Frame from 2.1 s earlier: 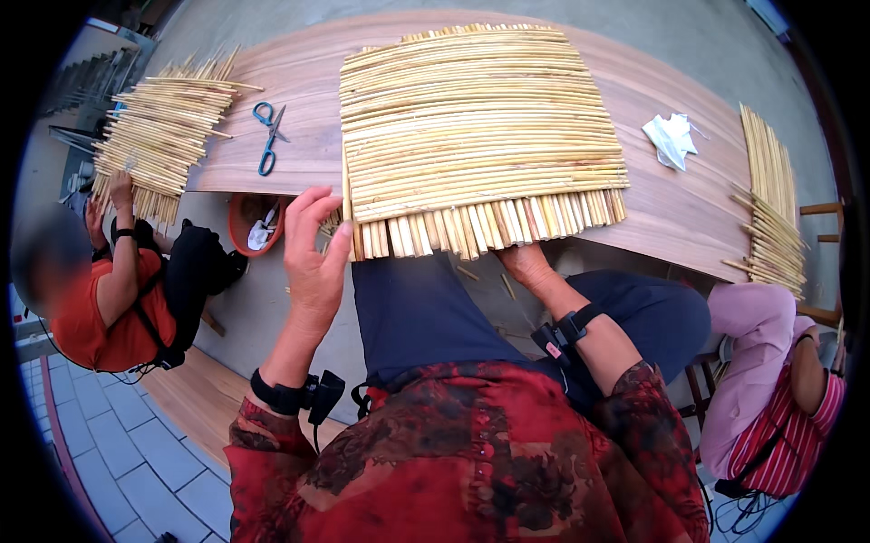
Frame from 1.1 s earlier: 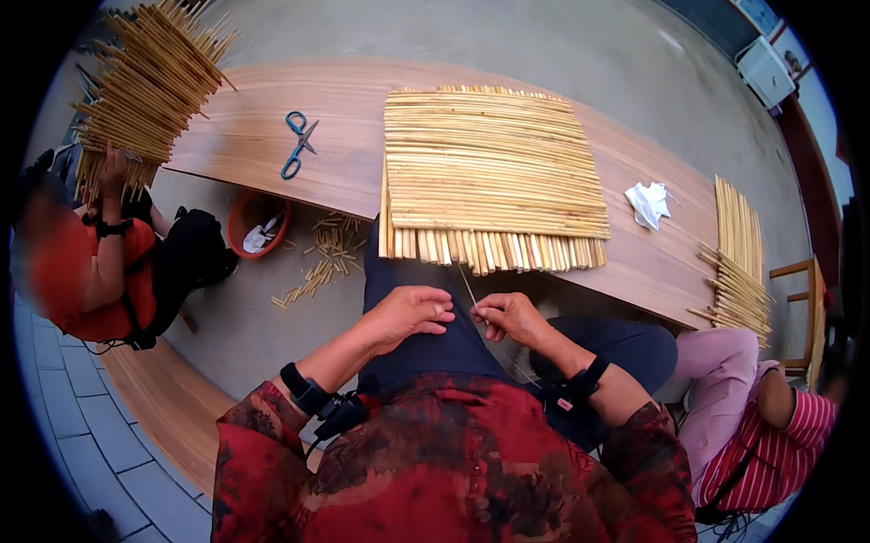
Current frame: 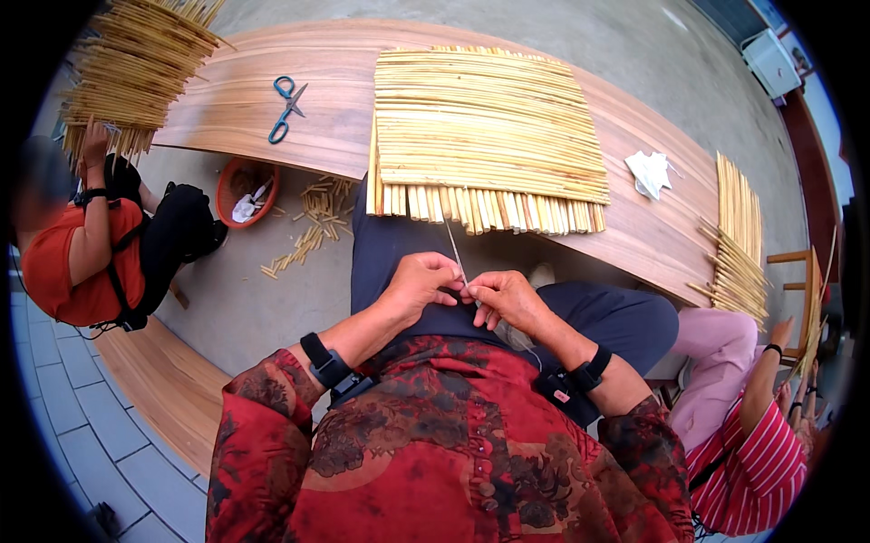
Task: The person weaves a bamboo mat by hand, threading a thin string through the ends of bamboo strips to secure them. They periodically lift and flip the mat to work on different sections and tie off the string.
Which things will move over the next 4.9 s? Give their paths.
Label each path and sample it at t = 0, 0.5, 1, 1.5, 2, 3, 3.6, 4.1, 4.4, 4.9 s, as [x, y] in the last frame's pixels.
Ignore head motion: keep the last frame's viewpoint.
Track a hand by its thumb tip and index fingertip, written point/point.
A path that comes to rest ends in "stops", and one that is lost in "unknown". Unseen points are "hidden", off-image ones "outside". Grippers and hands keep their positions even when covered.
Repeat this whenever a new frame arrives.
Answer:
thin white string: [459, 265] [449, 249] [450, 282] [431, 286] [427, 293] [442, 281] [445, 280] [433, 309] stops
left hand: [456, 267]/[459, 272] [455, 274]/[456, 279] [444, 281]/[445, 285] [424, 290]/[428, 290] [413, 293]/[416, 292] [436, 282]/[430, 278] [439, 293]/[433, 291] [434, 187]/[436, 177] [434, 189]/[434, 185] [425, 190]/[429, 178]
right hand: [471, 287]/[464, 296] [454, 258]/[446, 258] [475, 243]/[464, 243] [506, 209]/[486, 198] [498, 204]/[478, 192] [490, 210]/[471, 203] [483, 211]/[465, 206] [475, 202]/[457, 198] [474, 207]/[457, 203] [468, 209]/[450, 206]

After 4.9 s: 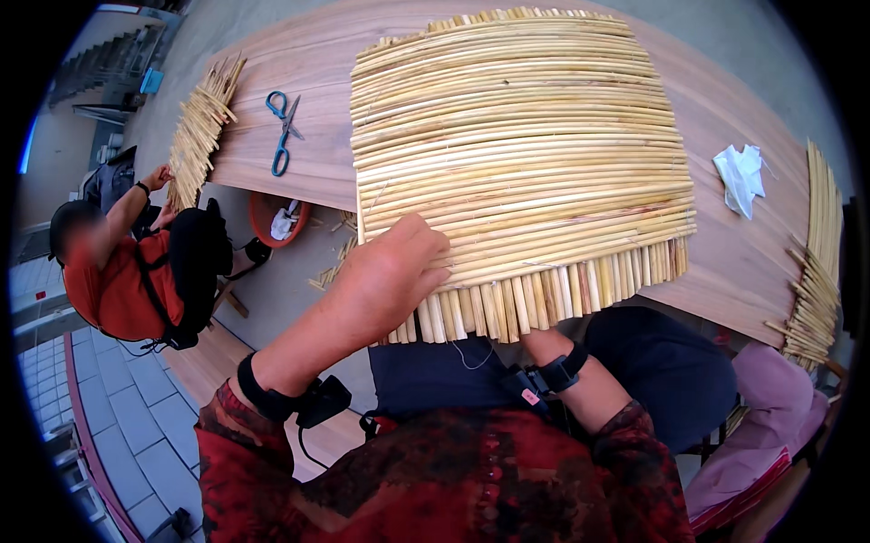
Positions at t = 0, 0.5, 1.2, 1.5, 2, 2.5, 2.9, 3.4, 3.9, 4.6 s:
bamboo strip mat: [517, 166] [521, 165] [519, 165] [517, 170] [515, 169] [515, 166] [515, 166] [560, 140] outside [421, 26]
thin white string: [472, 365] hidden hidden hidden hidden hidden hidden [563, 319] [686, 354] [643, 498]
left hand: [435, 262]/[436, 249] [438, 268]/[446, 257] [433, 272]/[437, 266] [432, 279]/[435, 273] [430, 252]/[433, 245] [415, 284]/[436, 264] [443, 332]/[456, 282] [415, 256]/[439, 217] [280, 132]/[261, 110] [264, 188]/[272, 165]
right hand: [509, 239]/[489, 232] [508, 244]/[487, 238] [504, 247]/[485, 243] [506, 250]/[486, 247] [504, 250]/[485, 249] [505, 247]/[487, 245] [498, 239]/[483, 240] [584, 360]/[573, 360] [724, 494]/[714, 493] unknown

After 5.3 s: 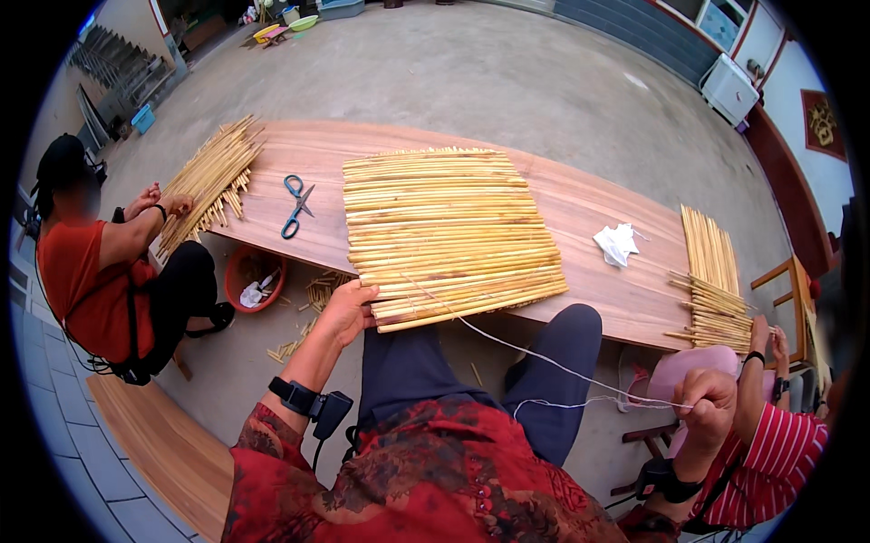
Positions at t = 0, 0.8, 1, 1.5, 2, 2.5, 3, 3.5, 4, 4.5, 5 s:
thin white string: [571, 372] [535, 383] [525, 380] [528, 383] [497, 306] [475, 337] [474, 348] [509, 381] [545, 422] [537, 341] [614, 354]
left hand: [379, 282]/[387, 278] [368, 267]/[374, 266] [364, 270]/[367, 264] [521, 378]/[530, 364] [305, 243]/[314, 249] [185, 245]/[195, 243] [190, 273]/[197, 273] [349, 345]/[348, 343] [591, 327]/[590, 295] [446, 243]/[470, 219] [379, 255]/[382, 249]
right hand: [701, 407]/[689, 407] [609, 419]/[605, 418] [592, 414]/[589, 412] [544, 379]/[543, 374] [645, 354]/[641, 360] [645, 370]/[643, 375] [640, 368]/[641, 369] [635, 379]/[636, 376] [606, 384]/[608, 360] [626, 320]/[579, 333] [671, 288]/[647, 295]

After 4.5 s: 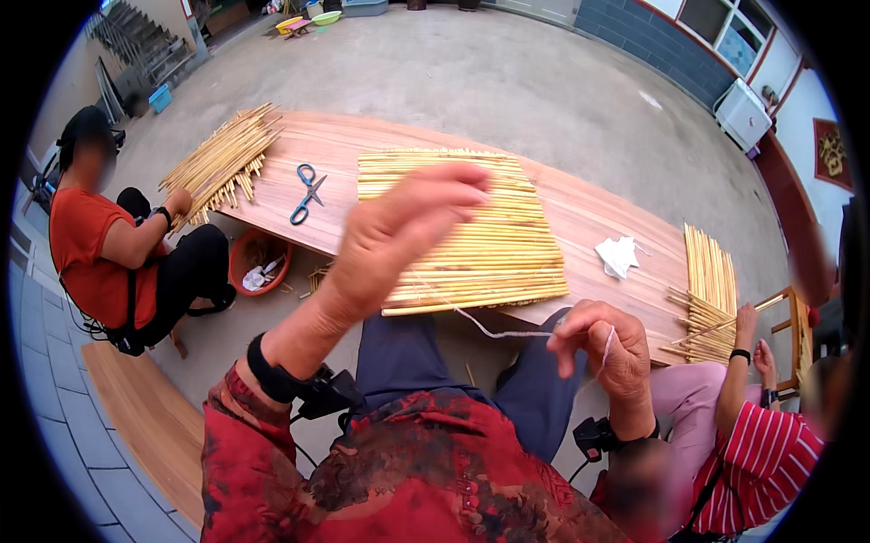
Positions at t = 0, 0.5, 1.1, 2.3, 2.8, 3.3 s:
bamboo strip mat: [469, 238] [454, 230] [451, 177] [510, 260] stops
thin white string: [530, 334] [605, 357] [553, 342] [572, 368] stops
left hand: [449, 231]/[473, 211] [383, 247]/[386, 242] [406, 193]/[411, 165] [442, 308]/[454, 294] [471, 306]/[474, 297] [465, 298]/[474, 288]
right hand: [617, 318]/[571, 330] [664, 296]/[641, 301] [525, 241]/[517, 220] [484, 341]/[476, 320] [471, 363]/[471, 336] [465, 360]/[466, 335]

